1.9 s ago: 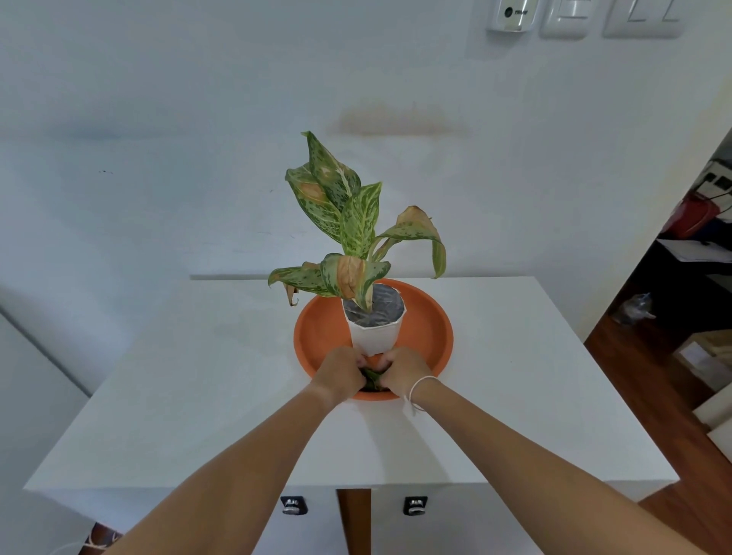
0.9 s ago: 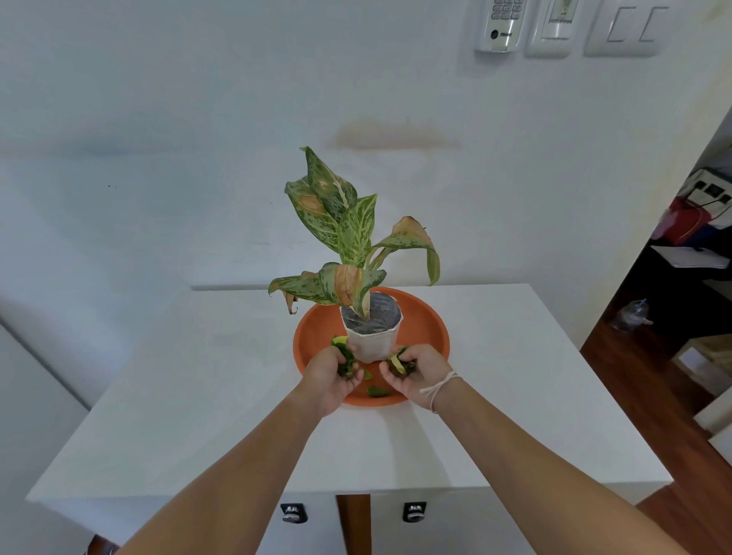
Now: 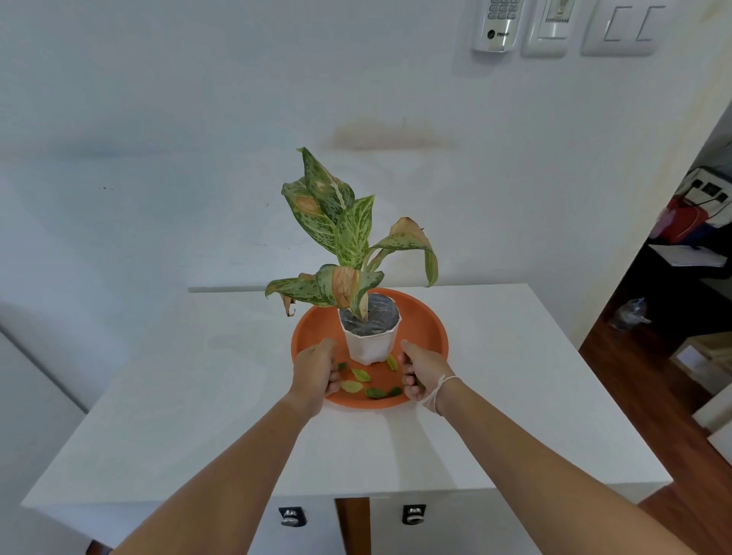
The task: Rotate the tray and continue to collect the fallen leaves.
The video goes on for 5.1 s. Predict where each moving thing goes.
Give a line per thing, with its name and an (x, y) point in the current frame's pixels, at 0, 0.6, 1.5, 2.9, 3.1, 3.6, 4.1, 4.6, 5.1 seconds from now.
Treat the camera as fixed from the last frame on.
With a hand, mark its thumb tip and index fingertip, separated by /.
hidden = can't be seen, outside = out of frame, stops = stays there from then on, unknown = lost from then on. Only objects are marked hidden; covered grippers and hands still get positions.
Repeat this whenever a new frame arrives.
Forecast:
bunch of green fallen leaves: hidden hidden hidden (348, 379) (349, 381) (347, 366) (341, 361) hidden hidden
bunch of green fallen leaves: hidden hidden hidden (364, 377) (365, 375) (397, 384) (432, 395) (472, 407) (517, 420)
left hand: (335, 344)/(325, 358) (322, 339)/(334, 337) (332, 348)/(333, 367) (352, 370)/(341, 377) (345, 371)/(342, 378) (346, 361)/(339, 370) (341, 358)/(337, 370) (354, 349)/(351, 374) (476, 376)/(458, 398)
right hand: (402, 344)/(405, 362) (396, 357)/(390, 363) (377, 376)/(390, 382) (367, 375)/(364, 375) (368, 369)/(366, 372) (398, 373)/(411, 386) (401, 367)/(402, 370) (400, 360)/(413, 368) (512, 398)/(524, 428)

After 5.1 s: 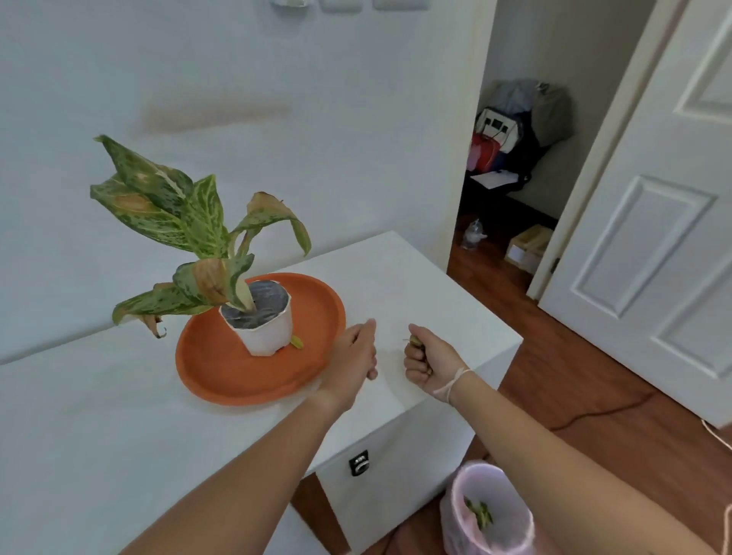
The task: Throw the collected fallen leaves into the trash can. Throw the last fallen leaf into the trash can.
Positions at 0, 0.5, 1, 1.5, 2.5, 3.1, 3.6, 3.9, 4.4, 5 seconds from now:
bunch of green fallen leaves: (416, 344) (551, 378) (592, 451) (536, 504) hidden hidden hidden hidden hidden hidden
left hand: (373, 321)/(364, 346) (518, 349)/(537, 354) (553, 393)/(561, 412) (507, 446)/(517, 468) (571, 345)/(564, 360) (453, 238)/(465, 242) (307, 295)/(322, 306) (270, 315)/(271, 332) (289, 330)/(237, 305) (279, 324)/(246, 301)
right hand: (408, 328)/(423, 347) (536, 357)/(527, 349) (588, 422)/(582, 434) (548, 479)/(526, 486) (609, 386)/(597, 396) (478, 241)/(471, 238) (349, 288)/(340, 278) (317, 309)/(309, 297) (308, 329)/(306, 321) (296, 350)/(289, 346)

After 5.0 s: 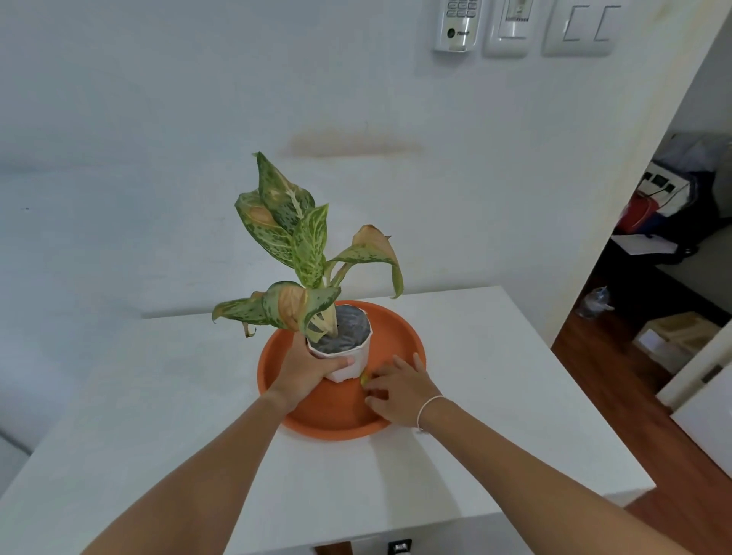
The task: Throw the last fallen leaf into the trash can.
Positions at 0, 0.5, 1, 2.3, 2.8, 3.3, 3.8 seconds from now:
small yellow-green leaf: (366, 379) (368, 374) (393, 363) (549, 396) outside outside outside
left hand: (356, 361)/(331, 326) (352, 360)/(326, 324) (363, 362)/(337, 327) (493, 390)/(503, 397) (687, 510)/(677, 497) (669, 522)/(660, 511) (670, 520)/(660, 510)
right hand: (365, 393)/(359, 383) (374, 376)/(367, 374) (401, 365)/(393, 370) (558, 397)/(551, 389) outside outside outside

